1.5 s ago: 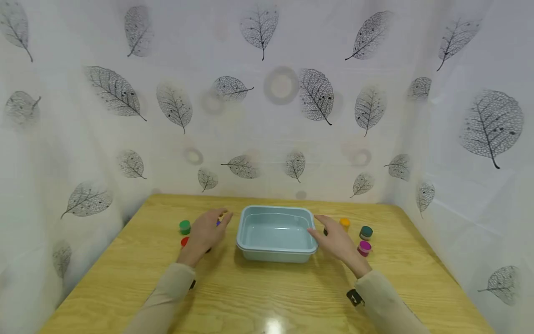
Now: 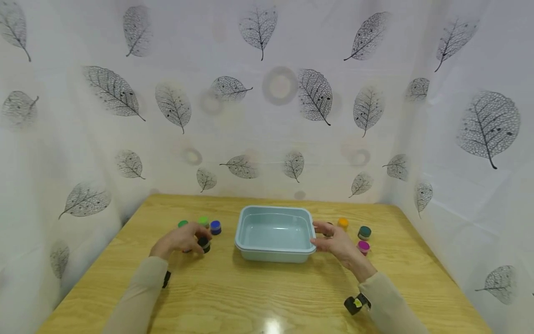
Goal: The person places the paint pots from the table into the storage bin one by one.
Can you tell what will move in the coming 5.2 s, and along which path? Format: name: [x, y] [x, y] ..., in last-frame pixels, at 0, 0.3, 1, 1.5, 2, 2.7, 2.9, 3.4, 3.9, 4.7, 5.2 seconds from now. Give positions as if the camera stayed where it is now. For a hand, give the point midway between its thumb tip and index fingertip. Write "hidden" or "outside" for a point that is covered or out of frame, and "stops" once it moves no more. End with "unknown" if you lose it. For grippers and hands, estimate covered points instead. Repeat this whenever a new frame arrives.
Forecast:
black paint pot: [204, 245] [205, 243] [209, 229] [220, 222] [234, 216] [252, 213] [258, 213] [274, 218] [286, 228] [289, 233] [290, 232]
left hand: [207, 247] [207, 246] [213, 232] [224, 222] [236, 216] [255, 214] [261, 213] [277, 220] [289, 231] stops

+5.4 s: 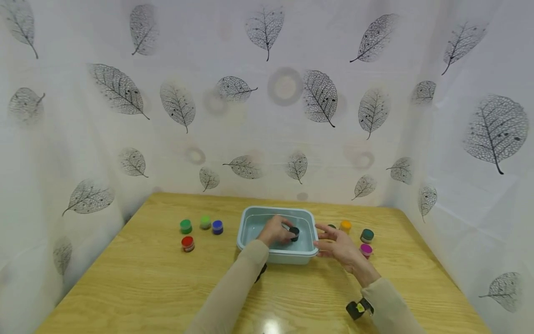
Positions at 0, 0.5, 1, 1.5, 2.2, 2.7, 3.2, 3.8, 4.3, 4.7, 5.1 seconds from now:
left hand: [293, 233] [292, 231] [293, 228] [289, 217] [269, 215] [244, 213] [225, 214] [218, 218] [221, 225] stops

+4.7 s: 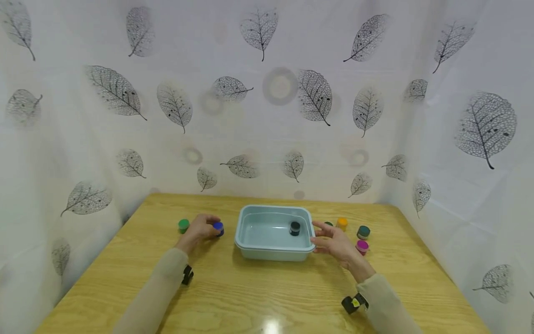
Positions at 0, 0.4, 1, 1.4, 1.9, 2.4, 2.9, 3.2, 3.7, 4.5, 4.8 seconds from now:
blue paint pot: [218, 228] [220, 226] [222, 218] [227, 213] [239, 211] [252, 211] [269, 218] [273, 223] [283, 231] [291, 236] [291, 236]
left hand: [218, 228] [221, 227] [224, 217] [229, 213] [241, 210] [255, 210] [272, 219] [276, 224] [285, 233] [292, 238] [292, 238]

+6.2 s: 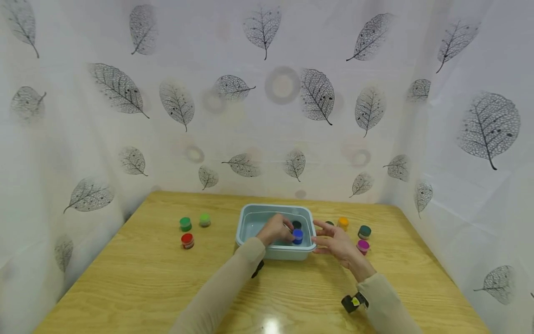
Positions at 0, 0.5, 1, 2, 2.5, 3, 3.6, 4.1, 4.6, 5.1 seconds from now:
left hand: [294, 236] [291, 232] [288, 223] [256, 212] [237, 212] [213, 216] [194, 224] [189, 236] [191, 241] [198, 235]

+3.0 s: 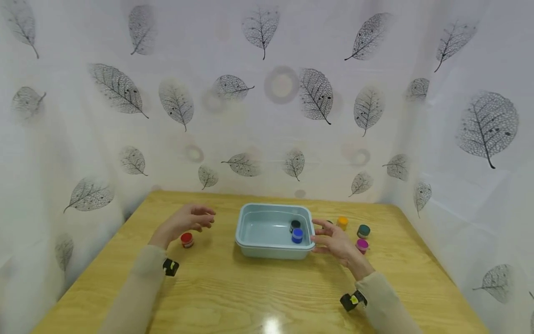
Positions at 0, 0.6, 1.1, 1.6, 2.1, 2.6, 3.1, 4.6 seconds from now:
red paint pot: [187, 239] [187, 239] [187, 239] [188, 239] [195, 233] [201, 228] [212, 218] [239, 207]
left hand: [212, 216] [193, 224] [189, 235] [190, 240] [197, 235] [204, 229] [215, 219] [243, 206]

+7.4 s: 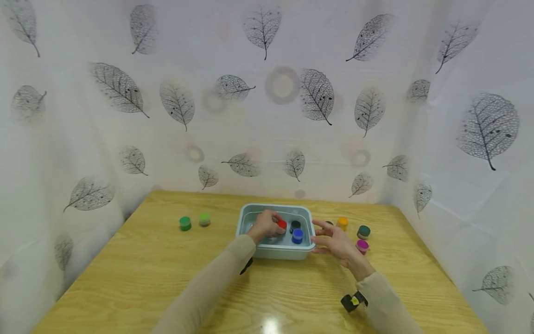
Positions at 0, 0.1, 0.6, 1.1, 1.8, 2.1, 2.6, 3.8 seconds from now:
left hand: [283, 228] [283, 228] [282, 230] [280, 229] [278, 216] [276, 209] [261, 206] [220, 210]

